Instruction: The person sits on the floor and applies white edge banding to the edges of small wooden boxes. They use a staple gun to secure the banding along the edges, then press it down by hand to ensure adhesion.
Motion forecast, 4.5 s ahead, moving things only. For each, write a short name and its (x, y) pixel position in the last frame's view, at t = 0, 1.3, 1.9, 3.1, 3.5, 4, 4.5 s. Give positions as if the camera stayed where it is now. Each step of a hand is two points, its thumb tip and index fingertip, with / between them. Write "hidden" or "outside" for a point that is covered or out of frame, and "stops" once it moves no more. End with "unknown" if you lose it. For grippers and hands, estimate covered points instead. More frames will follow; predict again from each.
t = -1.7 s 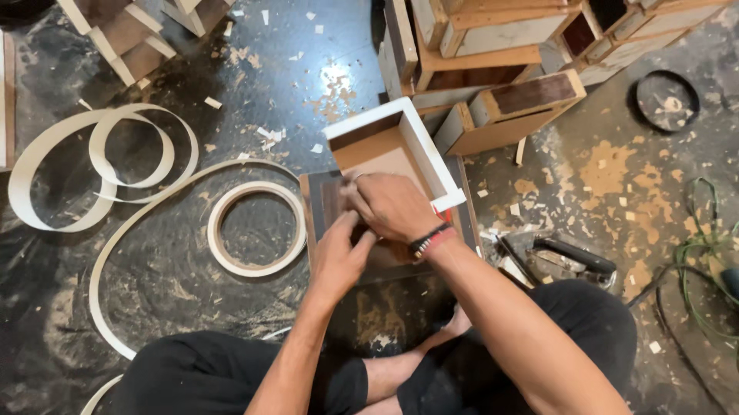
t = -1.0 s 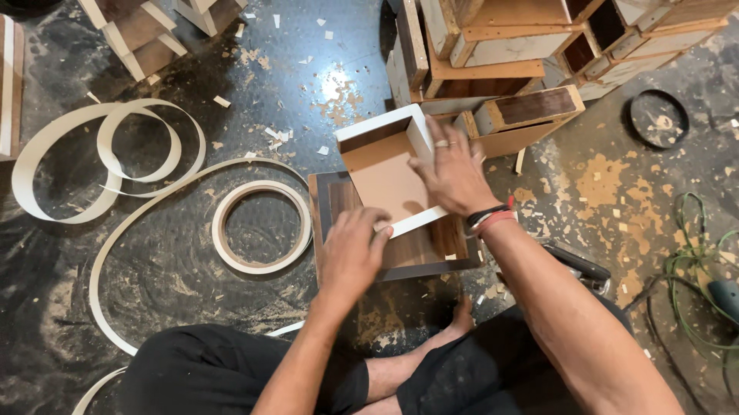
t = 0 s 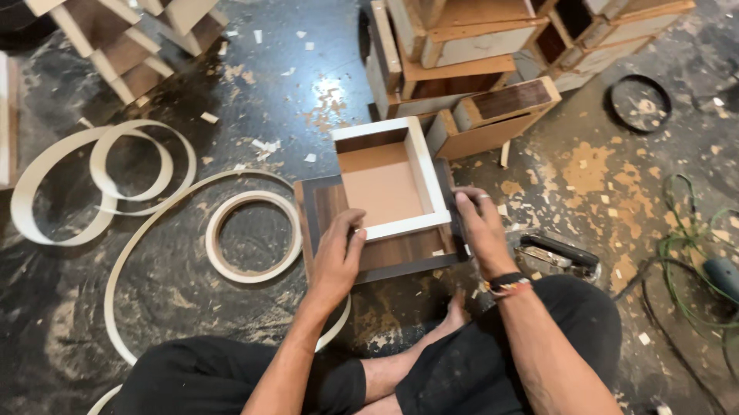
small wooden box with three white edges: (389, 180) (381, 179) (384, 179) (386, 180) (383, 193) (278, 136) (278, 136)
left hand: (361, 230)/(360, 212) (365, 233)/(372, 225) (366, 234)/(373, 226) (373, 235)/(380, 226) (386, 259)/(379, 237) (300, 232)/(290, 234) (372, 329)/(350, 319)
right hand: (453, 190)/(447, 181) (447, 209)/(451, 207) (445, 209)/(447, 214) (462, 201)/(455, 204) (454, 206)/(454, 202) (449, 212)/(453, 202) (486, 190)/(467, 222)

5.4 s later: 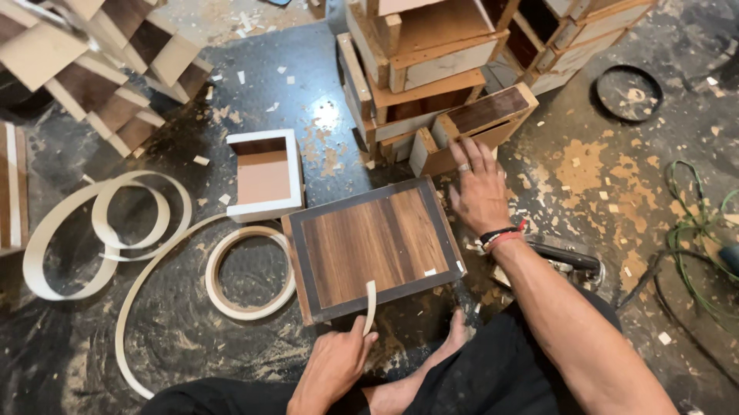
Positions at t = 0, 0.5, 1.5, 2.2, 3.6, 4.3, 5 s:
small wooden box with raw chipboard edges: (441, 152) (441, 154) (492, 204) (492, 195) (363, 222) (368, 217) (368, 215)
small wooden box with marble-look sides: (487, 118) (486, 120) (583, 120) stops
long white edge banding strip: (127, 300) (148, 300) (133, 309) (133, 303) (80, 356) (119, 320) (128, 324)
left hand: (372, 336)/(361, 334) (215, 266)/(222, 264) (285, 253)/(271, 238) (298, 262)/(288, 242) (358, 274)/(358, 242) (367, 271)/(361, 243) (383, 267)/(385, 250)
right hand: (449, 186)/(449, 135) (446, 190)/(443, 144) (457, 184)/(473, 148) (445, 207)/(452, 192) (410, 257)/(414, 217) (433, 239)/(428, 223) (430, 241)/(427, 225)

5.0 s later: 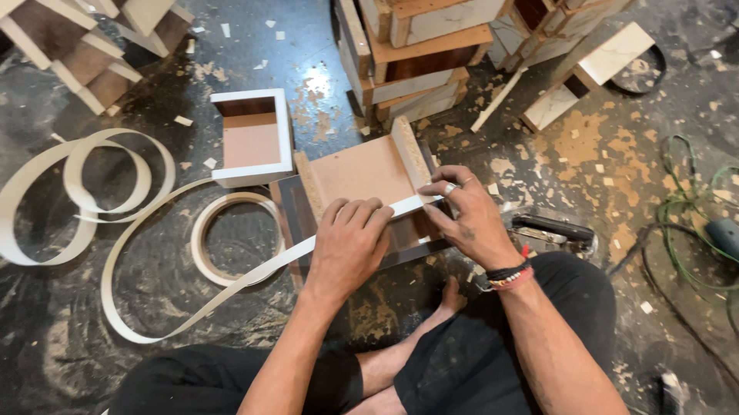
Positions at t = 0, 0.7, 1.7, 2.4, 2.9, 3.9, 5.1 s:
small wooden box with raw chipboard edges: (364, 179) (382, 183) (383, 180) (378, 177) (375, 177) (377, 180) (354, 179)
long white edge banding strip: (106, 282) (401, 202) (311, 246) (299, 253) (291, 255) (133, 283) (84, 313)
old metal clothes iron with black handle: (548, 235) (548, 235) (548, 235) (548, 235) (548, 235) (533, 233) (442, 192)
black power cord connector: hidden outside (673, 298) (621, 242) (614, 240) hidden hidden
left hand: (379, 233)/(381, 216) (374, 221)/(375, 216) (382, 220)/(385, 214) (388, 220)/(389, 212) (386, 220)/(389, 213) (386, 215)/(390, 207) (380, 217)/(382, 210)
right hand: (427, 208)/(425, 192) (472, 210)/(475, 191) (663, 309)/(692, 291) (610, 253)/(620, 230) (608, 254)/(615, 228) (513, 223)/(526, 212) (425, 148)/(445, 126)

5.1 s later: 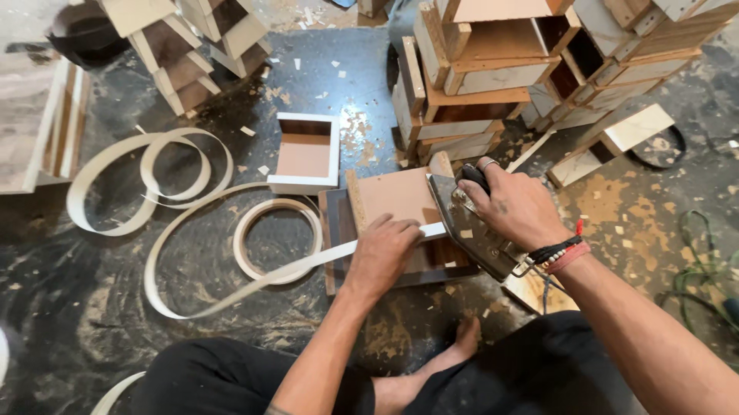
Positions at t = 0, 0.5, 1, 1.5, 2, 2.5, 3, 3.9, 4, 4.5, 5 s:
long white edge banding strip: (150, 277) (142, 283) (138, 288) (138, 288) (140, 293) (140, 293) (141, 295) (137, 293) (139, 294) (150, 288) (167, 274)
old metal clothes iron with black handle: (476, 225) (411, 241) (409, 243) (409, 242) (409, 240) (405, 238) (396, 243) (392, 243) (394, 242) (395, 244) (415, 241)
black power cord connector: hidden hidden (445, 270) (447, 272) (450, 266) (446, 269) (440, 269) (435, 271) (437, 271) (437, 271) (463, 269)
left hand: (414, 241)/(417, 234) (366, 256)/(366, 244) (358, 242)/(353, 241) (361, 241)/(355, 242) (361, 243)/(357, 246) (364, 243)/(358, 244) (364, 244)/(359, 247) (357, 240)/(353, 236) (356, 239)/(352, 234) (350, 246)/(353, 236) (357, 256)/(356, 238)
right hand: (464, 184)/(483, 169) (388, 202)/(414, 197) (388, 202)/(415, 196) (391, 202)/(414, 195) (393, 200)/(406, 198) (393, 196)/(404, 197) (386, 202)/(399, 204) (375, 201)/(398, 205) (379, 202)/(401, 203) (376, 202)/(399, 195) (402, 201)/(420, 188)

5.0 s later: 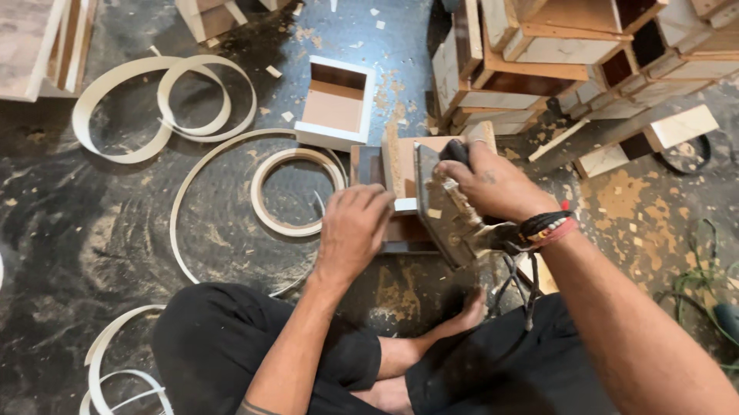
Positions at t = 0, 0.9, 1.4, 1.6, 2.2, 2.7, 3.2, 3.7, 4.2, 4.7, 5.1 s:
old metal clothes iron with black handle: (455, 205) (580, 259) stops
black power cord connector: (506, 239) (589, 271) (627, 286) stops
left hand: (386, 214)/(389, 196) (408, 216)/(404, 201) (406, 218)/(405, 199) (403, 216)/(403, 202) (414, 223)/(401, 207) (468, 232)/(467, 197) (415, 215)/(416, 181) (425, 220)/(435, 176) (409, 220)/(420, 173) (415, 220)/(419, 173) (419, 220)/(422, 176)
right hand: (443, 164)/(460, 154) (557, 231)/(564, 217) (485, 138)/(487, 123) (447, 153)/(451, 121) (449, 163)/(460, 116) (464, 154)/(470, 119) (416, 174)/(419, 130) (469, 178)/(475, 142) (473, 170)/(489, 126) (512, 180)/(499, 183) (500, 192)/(506, 198)

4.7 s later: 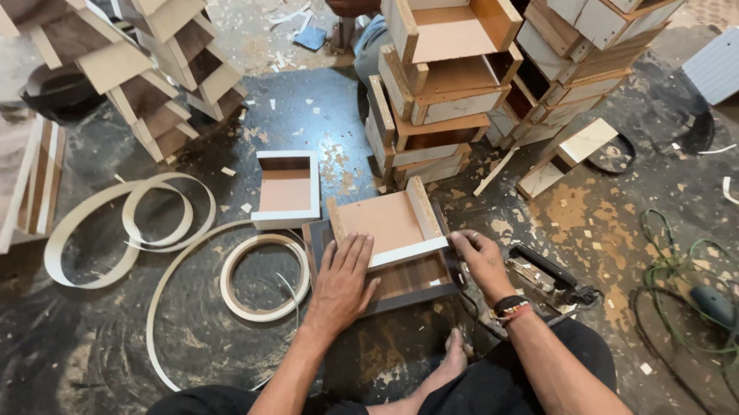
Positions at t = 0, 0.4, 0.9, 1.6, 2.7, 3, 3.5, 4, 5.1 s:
long white edge banding strip: (150, 323) (150, 323) (150, 323) (150, 323) (149, 339) (149, 304) (197, 276) (198, 289) (207, 281)
left hand: (376, 281)/(367, 238) (380, 280)/(370, 240) (383, 280)/(370, 238) (325, 265)/(353, 250) (298, 287)/(276, 281) (312, 269)/(309, 256) (406, 275)/(405, 261) (394, 277)/(397, 262) (406, 278)/(411, 268)
right hand: (448, 225)/(442, 229) (444, 237)/(453, 240) (441, 233)/(446, 232) (438, 235)/(440, 233) (446, 238)/(449, 227) (435, 252)/(442, 232) (423, 268)/(425, 259) (420, 271)/(420, 252) (511, 254)/(533, 263)

